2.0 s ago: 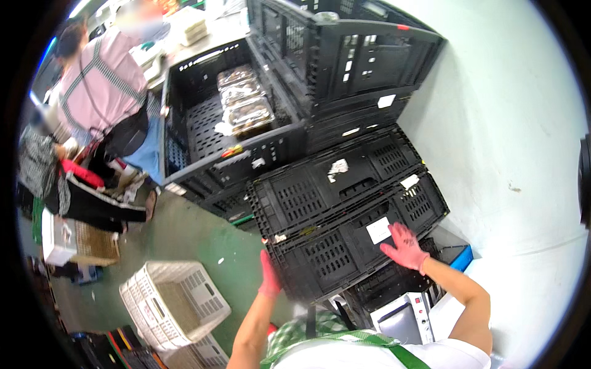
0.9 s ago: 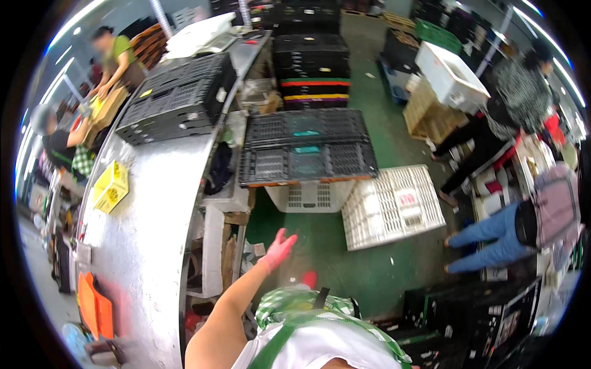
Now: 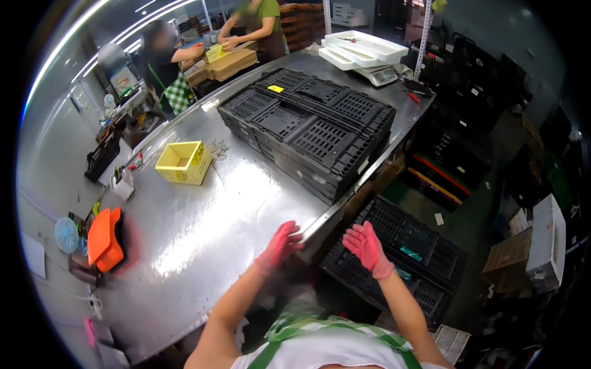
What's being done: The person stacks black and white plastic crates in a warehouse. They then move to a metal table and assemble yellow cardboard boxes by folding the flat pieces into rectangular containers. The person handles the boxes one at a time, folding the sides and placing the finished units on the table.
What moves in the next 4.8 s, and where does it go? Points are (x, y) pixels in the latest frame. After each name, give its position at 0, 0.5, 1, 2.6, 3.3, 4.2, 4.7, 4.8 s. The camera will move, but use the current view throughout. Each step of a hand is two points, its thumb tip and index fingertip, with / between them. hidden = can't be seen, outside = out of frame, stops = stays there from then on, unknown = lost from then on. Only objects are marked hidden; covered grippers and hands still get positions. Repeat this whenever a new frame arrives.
stack of black folding crates with yellow label: (307, 127) (308, 132) (307, 128) (325, 192) (333, 196) (364, 218) stops
left hand: (289, 226)/(295, 223) (307, 186)/(315, 191) (304, 186)/(313, 183) (203, 202)/(210, 198) (222, 156)/(232, 167) (256, 168)/(264, 183) (285, 182)/(293, 191) (285, 181)/(292, 192)
right hand: (369, 224)/(354, 227) (362, 185)/(350, 191) (356, 182)/(339, 188) (431, 257)/(419, 249) (411, 241)/(403, 237) (437, 297)/(432, 294) (449, 312)/(445, 310) (447, 305)/(443, 303)

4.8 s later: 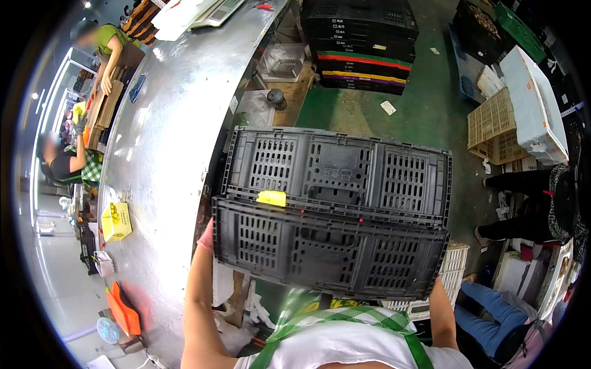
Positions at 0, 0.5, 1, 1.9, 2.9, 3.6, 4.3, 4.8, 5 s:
stack of black folding crates with yellow label: (331, 212) (340, 207) (336, 210) (327, 204) (389, 229) stops
white plastic crate with red print: (447, 277) (447, 277) (447, 277) (447, 277) (422, 286) (425, 281) (375, 349) stops
left hand: (223, 210)/(238, 214) (224, 225)/(236, 222) (230, 222)/(240, 219) (242, 221)/(251, 220) (261, 241)/(267, 243) (377, 277)/(386, 254) (371, 332)/(374, 321) (373, 325)/(376, 313) (371, 327)/(376, 318)
right hand: (462, 249)/(456, 243) (445, 263)/(440, 256) (442, 276)/(439, 270) (420, 232)/(416, 229) (426, 255)/(419, 253) (391, 313)/(386, 307) (333, 366)/(331, 364) (338, 365)/(335, 362) (340, 367)/(337, 363)

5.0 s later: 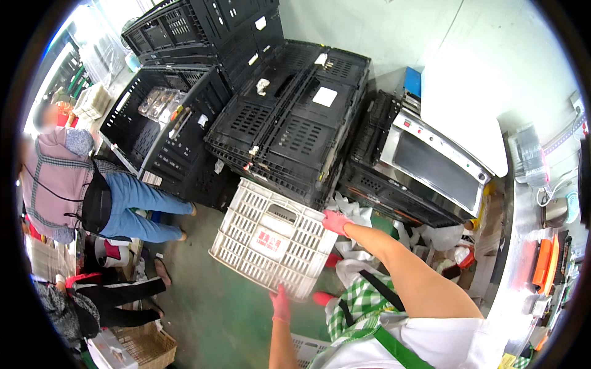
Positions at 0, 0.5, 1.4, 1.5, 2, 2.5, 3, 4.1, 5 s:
white plastic crate with red print: (274, 240) (252, 276) hidden hidden (238, 299) (245, 261) (261, 248) (265, 243) (242, 257)
left hand: (279, 285)/(273, 283) (240, 320)/(240, 315) unknown
right hand: (322, 218)/(327, 217) (274, 251)/(279, 252) unknown

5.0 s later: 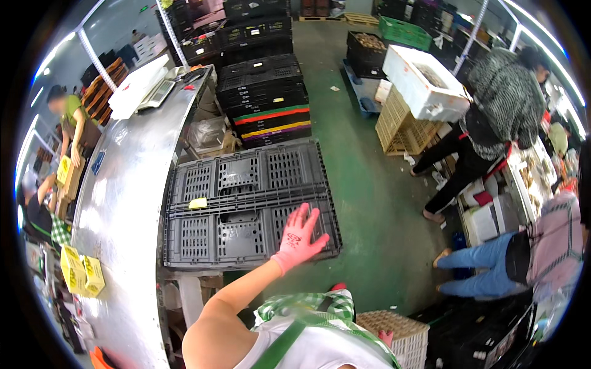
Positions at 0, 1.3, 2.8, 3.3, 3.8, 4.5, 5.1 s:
black folding crate with white labels: (260, 72) (260, 72) (250, 54) (253, 60) (253, 60) (261, 74) (259, 61)
left hand: (325, 238)/(316, 209) (252, 137)/(230, 135) (256, 69)/(253, 71) (262, 69)/(257, 71) (269, 65)/(264, 66) (263, 85)/(266, 88) (234, 76)/(227, 80)
right hand: (379, 330)/(387, 328) (348, 111)/(349, 113) (254, 52)/(251, 47) (271, 50)/(265, 50) (273, 47)/(269, 47) (273, 84)/(274, 83) (302, 60)/(303, 57)

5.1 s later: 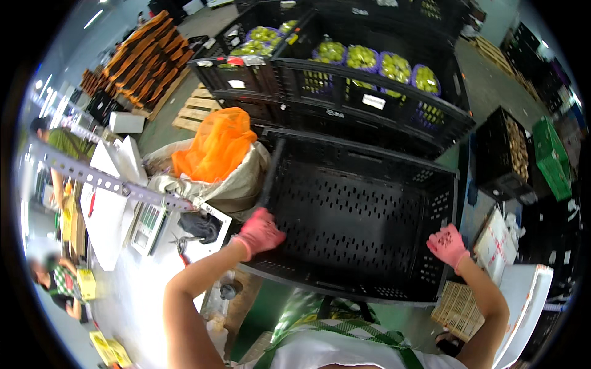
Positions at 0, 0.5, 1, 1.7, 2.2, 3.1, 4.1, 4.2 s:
black folding crate with white labels: (351, 217) (340, 211) (348, 219) (348, 219) (348, 219) (348, 219) hidden hidden
left hand: (285, 238)/(270, 235) (266, 209)/(270, 189) (278, 286)/(244, 261) (227, 363)/(211, 362) (215, 363)/(204, 366) outside outside outside
right hand: (430, 245)/(436, 244) (428, 243)/(426, 222) (384, 233)/(383, 213) (206, 254)/(194, 236) (190, 266)/(177, 256) (256, 348)/(244, 346) (223, 281)/(220, 274) (223, 282)/(220, 275)

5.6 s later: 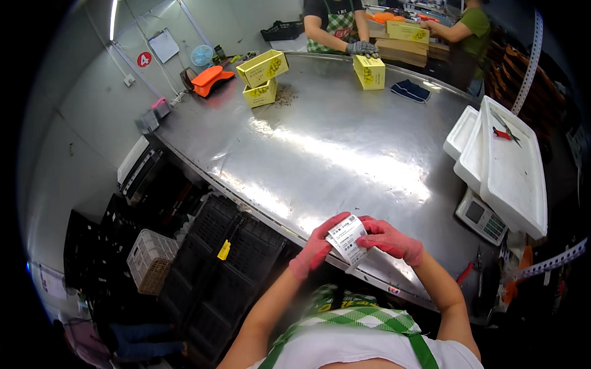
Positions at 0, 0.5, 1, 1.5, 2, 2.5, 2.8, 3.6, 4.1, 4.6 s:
stack of black folding crates with yellow label: (224, 281) (224, 281) (224, 281) (233, 274) (213, 269) (228, 272) (221, 273) (210, 274) stops
roll of white labels: (348, 240) (404, 203) (401, 209) stops
left hand: (347, 239)/(347, 212) (320, 237)/(308, 223) (251, 305)/(243, 298) (224, 295)/(212, 287) (220, 291)/(214, 293) (245, 314)/(239, 299) (230, 314)/(221, 315) (175, 333)/(163, 321) (169, 314)/(145, 287) (205, 285)/(169, 247)
right hand: (358, 241)/(347, 229) (407, 208)/(409, 197) (244, 256)/(239, 247) (204, 277)/(199, 263) (159, 241)/(154, 233) (252, 284)/(241, 277) (238, 284)/(238, 272) (232, 205)/(218, 201) (225, 225)/(211, 184) (366, 251)/(379, 233)

